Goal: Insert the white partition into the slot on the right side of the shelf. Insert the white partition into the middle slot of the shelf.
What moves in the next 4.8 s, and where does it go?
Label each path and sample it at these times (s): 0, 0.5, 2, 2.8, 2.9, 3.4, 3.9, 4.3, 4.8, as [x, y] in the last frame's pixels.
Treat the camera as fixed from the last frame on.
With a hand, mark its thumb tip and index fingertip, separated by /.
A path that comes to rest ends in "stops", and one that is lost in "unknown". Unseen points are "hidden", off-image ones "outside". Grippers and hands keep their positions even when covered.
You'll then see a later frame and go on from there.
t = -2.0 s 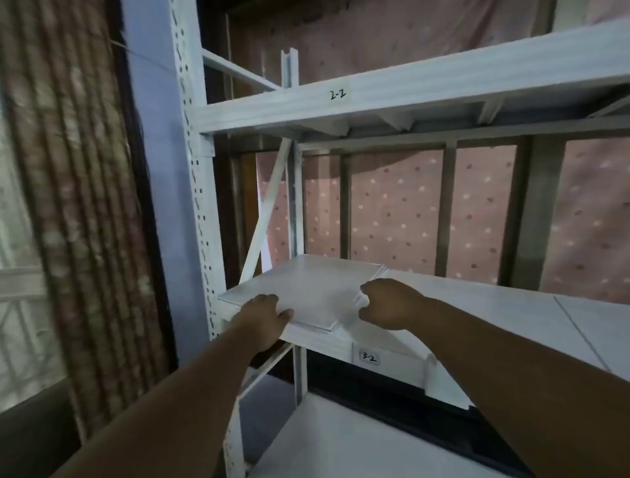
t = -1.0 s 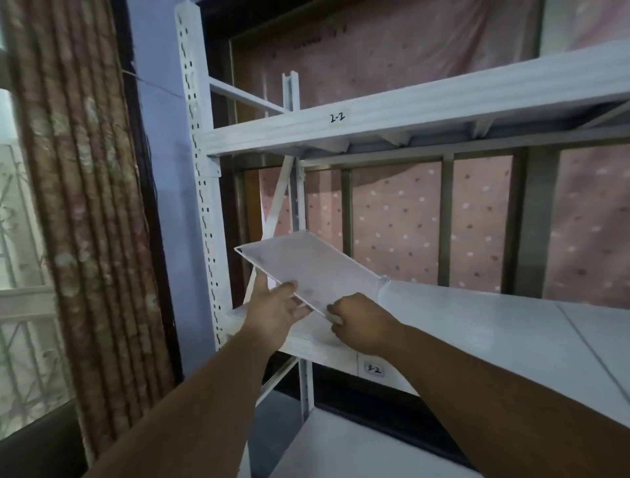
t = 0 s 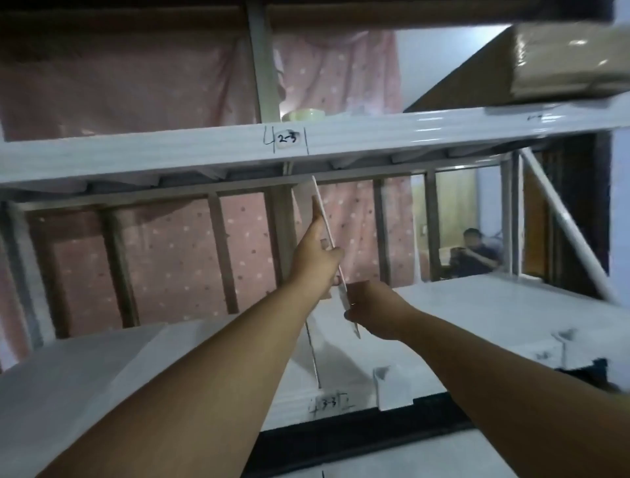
white translucent partition panel: [328, 251] [472, 225] [553, 235] [546, 244] [546, 243] [538, 244] [507, 251] stops
left hand: [338, 251]/[324, 210] [485, 230]/[461, 180] [584, 244]/[557, 188] [583, 256]/[560, 199] [583, 256]/[561, 198] [592, 257]/[543, 212] [446, 281]/[414, 247] [295, 318]/[270, 291] [76, 384]/[48, 373]
right hand: [345, 315]/[346, 309] [498, 295]/[506, 292] [576, 309]/[568, 302] [570, 312]/[568, 317] [570, 312]/[568, 317] [571, 299]/[583, 290] [509, 301]/[546, 301] [353, 313]/[378, 294] [170, 357]/[201, 331]

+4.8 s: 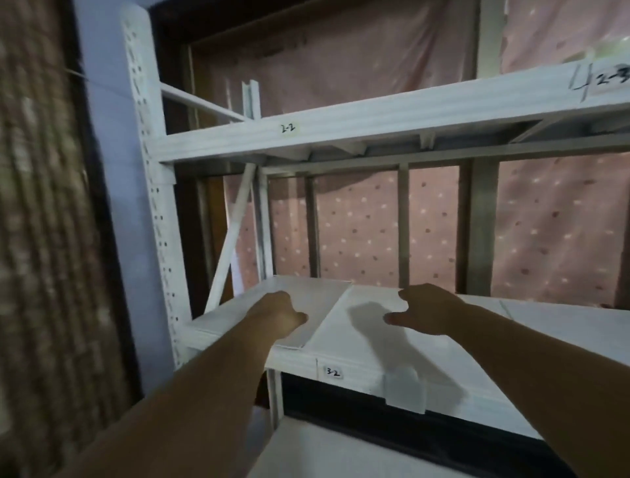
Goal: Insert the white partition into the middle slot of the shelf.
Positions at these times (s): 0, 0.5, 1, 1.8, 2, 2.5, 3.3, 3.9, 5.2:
white translucent partition panel: [281, 307] [281, 307] [272, 314] [407, 251] [499, 250] outside outside outside outside
left hand: [308, 313]/[287, 298] [223, 340]/[209, 340] [225, 337]/[210, 337] [420, 253]/[398, 193] [525, 253]/[510, 181] outside outside outside outside
right hand: [382, 315]/[403, 298] [263, 349]/[284, 338] [274, 358]/[286, 355] [437, 317]/[451, 319] [530, 325]/[562, 330] outside outside outside outside

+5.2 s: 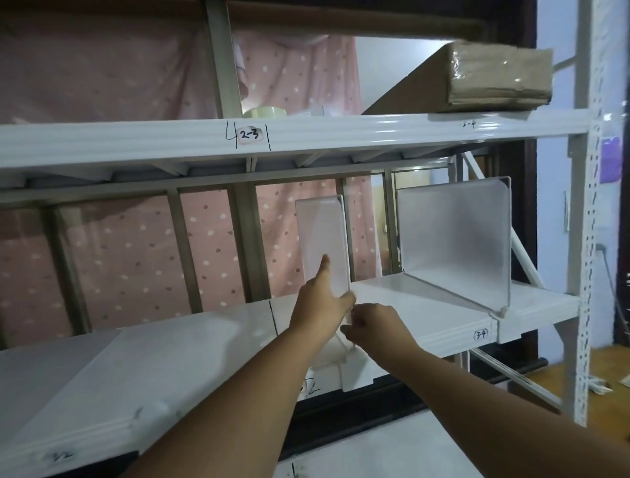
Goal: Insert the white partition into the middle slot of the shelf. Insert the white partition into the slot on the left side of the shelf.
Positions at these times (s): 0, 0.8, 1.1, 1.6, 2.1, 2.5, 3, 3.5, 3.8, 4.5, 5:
white translucent partition panel: [44, 379] [44, 379] [44, 379] [44, 379] [47, 385] [33, 393] [66, 330] [147, 291] [166, 287] stops
left hand: [354, 289]/[323, 251] [152, 339]/[119, 328] [55, 371]/[20, 368] outside outside outside outside [92, 298]/[63, 232] [116, 291]/[97, 225] [128, 287]/[107, 223] [133, 287]/[113, 222]
right hand: [347, 329]/[362, 334] [225, 329]/[245, 287] [161, 355]/[192, 318] outside outside outside outside/[27, 400] [100, 364]/[128, 356] [115, 357]/[143, 342] [127, 352]/[142, 342] [135, 352]/[145, 352]

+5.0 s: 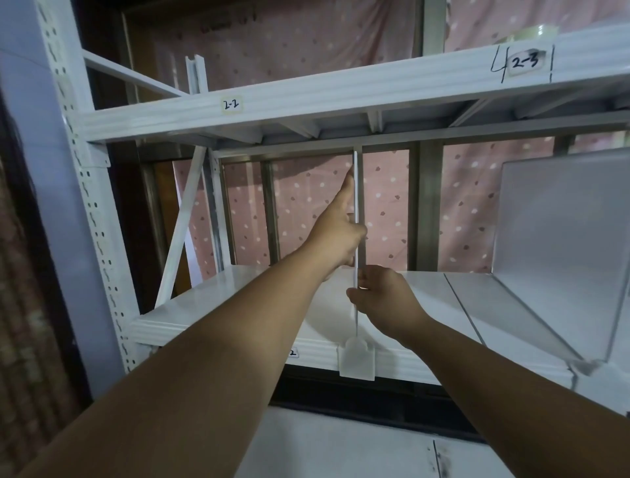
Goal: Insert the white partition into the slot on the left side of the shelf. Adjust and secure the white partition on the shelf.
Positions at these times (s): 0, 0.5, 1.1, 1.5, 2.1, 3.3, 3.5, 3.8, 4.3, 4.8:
white translucent partition panel: [356, 239] [356, 241] [361, 250] [364, 245] [364, 244] [321, 240] [316, 240] [314, 240] [302, 240] [301, 241]
left hand: [358, 232]/[348, 170] [357, 240]/[346, 177] [358, 256]/[352, 207] [326, 335]/[324, 350] [375, 389]/[387, 386] [326, 372]/[330, 356] [319, 370]/[322, 356] [306, 370]/[313, 358] [294, 368]/[300, 357] [293, 366]/[301, 352]
right hand: [351, 290]/[357, 292] [351, 302]/[364, 307] [348, 307]/[359, 314] [369, 338]/[381, 308] [373, 355]/[379, 339] [320, 348]/[327, 341] [312, 348]/[322, 337] [309, 348]/[327, 340] [296, 346]/[325, 340] [292, 348]/[328, 341]

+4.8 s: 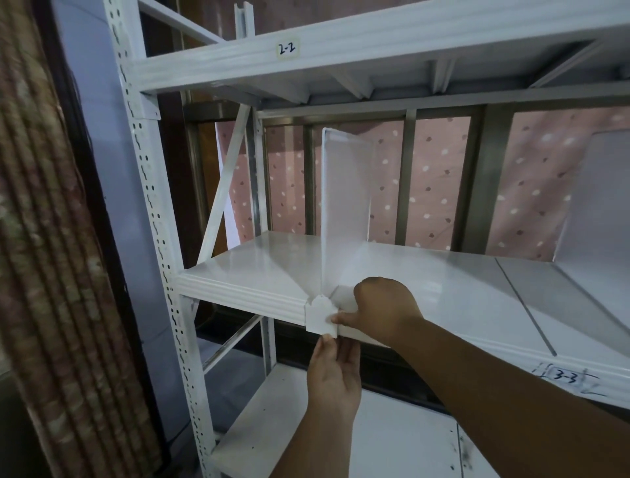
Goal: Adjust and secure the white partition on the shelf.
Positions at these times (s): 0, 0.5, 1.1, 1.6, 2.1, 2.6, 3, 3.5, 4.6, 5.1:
white translucent partition panel: [598, 222] [598, 222] [598, 222] outside outside outside outside outside [597, 225] [594, 240]
left hand: [329, 333]/[337, 321] [449, 380]/[459, 384] outside outside outside outside outside outside [610, 398]/[629, 403] outside
right hand: [330, 316]/[368, 313] [454, 322]/[470, 299] outside outside outside outside outside outside outside outside

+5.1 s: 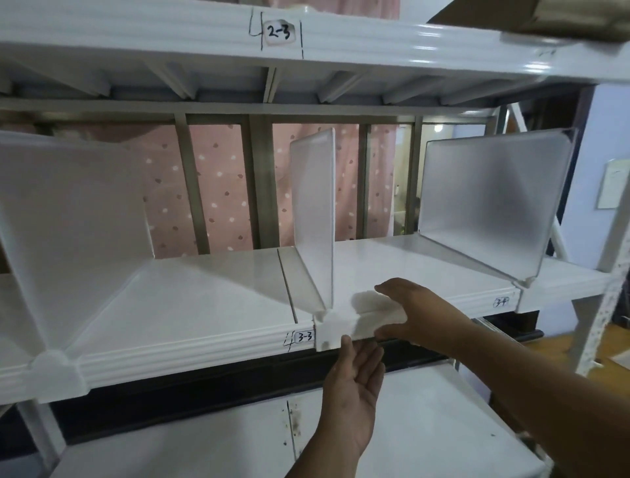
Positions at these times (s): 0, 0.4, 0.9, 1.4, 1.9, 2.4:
left hand: [353, 338]/[369, 342] [479, 333]/[491, 348] [497, 319]/[547, 326] [496, 308]/[546, 307] [491, 311]/[537, 313] [487, 322]/[520, 341]
right hand: [374, 332]/[375, 286] [516, 321]/[516, 279] [544, 303]/[542, 269] [533, 300]/[535, 287] [525, 299]/[526, 283] [519, 303]/[523, 280]

